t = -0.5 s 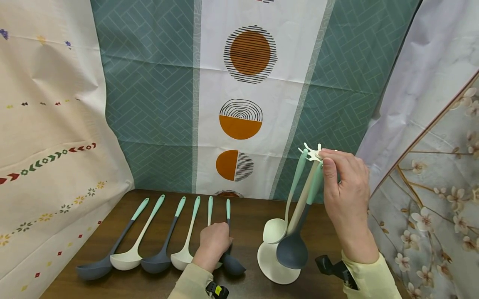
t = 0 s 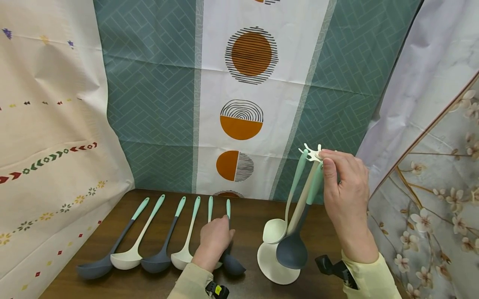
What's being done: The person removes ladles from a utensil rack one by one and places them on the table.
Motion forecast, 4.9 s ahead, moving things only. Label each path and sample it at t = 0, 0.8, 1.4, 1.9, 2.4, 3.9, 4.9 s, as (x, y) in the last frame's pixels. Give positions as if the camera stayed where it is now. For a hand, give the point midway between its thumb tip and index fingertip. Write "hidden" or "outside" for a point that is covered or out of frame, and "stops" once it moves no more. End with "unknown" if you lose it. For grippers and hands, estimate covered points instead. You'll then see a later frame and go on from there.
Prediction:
left hand: (228, 229) (239, 218) (256, 214) (269, 210) (279, 206) (286, 209) (284, 216)

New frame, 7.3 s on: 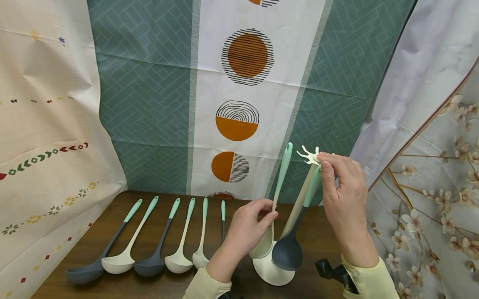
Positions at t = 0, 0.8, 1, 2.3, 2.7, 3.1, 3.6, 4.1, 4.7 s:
cream ladle with mint handle: (274, 205) (265, 204) (265, 205) (266, 205) (269, 206) (269, 211) (265, 215) (260, 220) (256, 223)
cream utensil rack with pronged top: (295, 213) (294, 213) (295, 214) (300, 214) (302, 214) (304, 214) stops
left hand: (275, 213) (270, 211) (270, 211) (268, 212) (266, 214) (262, 217) (257, 221) (252, 225) (248, 228)

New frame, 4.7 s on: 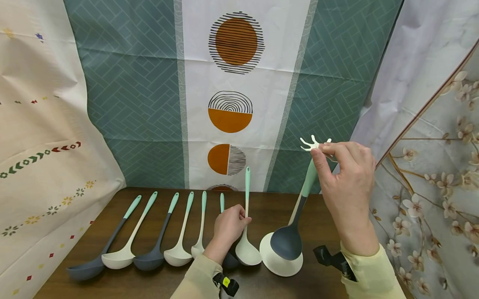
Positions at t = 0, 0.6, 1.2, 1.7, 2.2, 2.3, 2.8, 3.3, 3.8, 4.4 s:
cream ladle with mint handle: (246, 218) (243, 220) (239, 224) (240, 227) (242, 230) (241, 231) (233, 230) stops
left hand: (245, 220) (243, 223) (240, 227) (240, 228) (240, 231) (240, 231) (240, 231) (243, 223) (250, 216) (262, 211)

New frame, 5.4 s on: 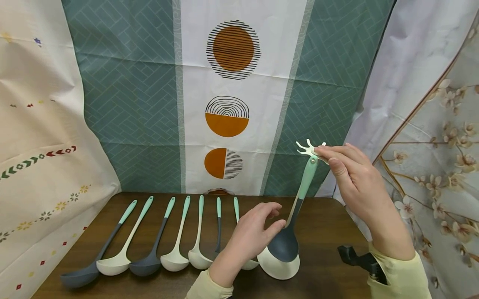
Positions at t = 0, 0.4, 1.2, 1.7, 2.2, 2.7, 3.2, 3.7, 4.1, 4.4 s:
cream utensil rack with pronged top: (293, 209) (293, 210) (296, 210) (304, 210) stops
left hand: (282, 216) (288, 219) (293, 227) (296, 223) (298, 230) (297, 230) (296, 231) (294, 231) (292, 229) (290, 228)

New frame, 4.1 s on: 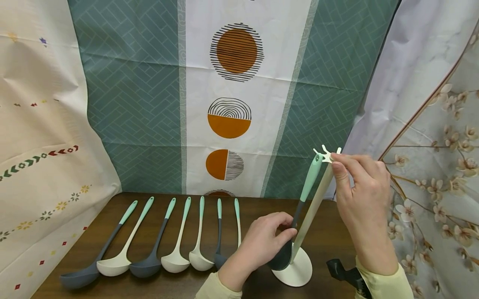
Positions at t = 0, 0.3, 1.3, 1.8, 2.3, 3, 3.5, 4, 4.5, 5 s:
dark gray ladle with mint handle: (298, 213) (296, 211) (285, 204) (280, 202) (276, 201) (272, 203) (270, 207) (268, 210) (267, 214) (264, 219)
left hand: (294, 231) (292, 230) (283, 222) (279, 219) (275, 216) (271, 216) (269, 220) (267, 222) (265, 225) (263, 230)

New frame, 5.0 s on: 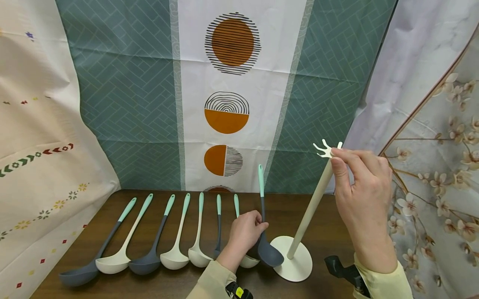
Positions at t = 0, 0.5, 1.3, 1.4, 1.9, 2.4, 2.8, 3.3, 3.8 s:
dark gray ladle with mint handle: (263, 215) (262, 219) (258, 225) (258, 226) (258, 229) stops
left hand: (262, 226) (261, 229) (257, 235) (257, 235) (256, 239) (255, 241) (255, 241) (256, 237) (257, 233)

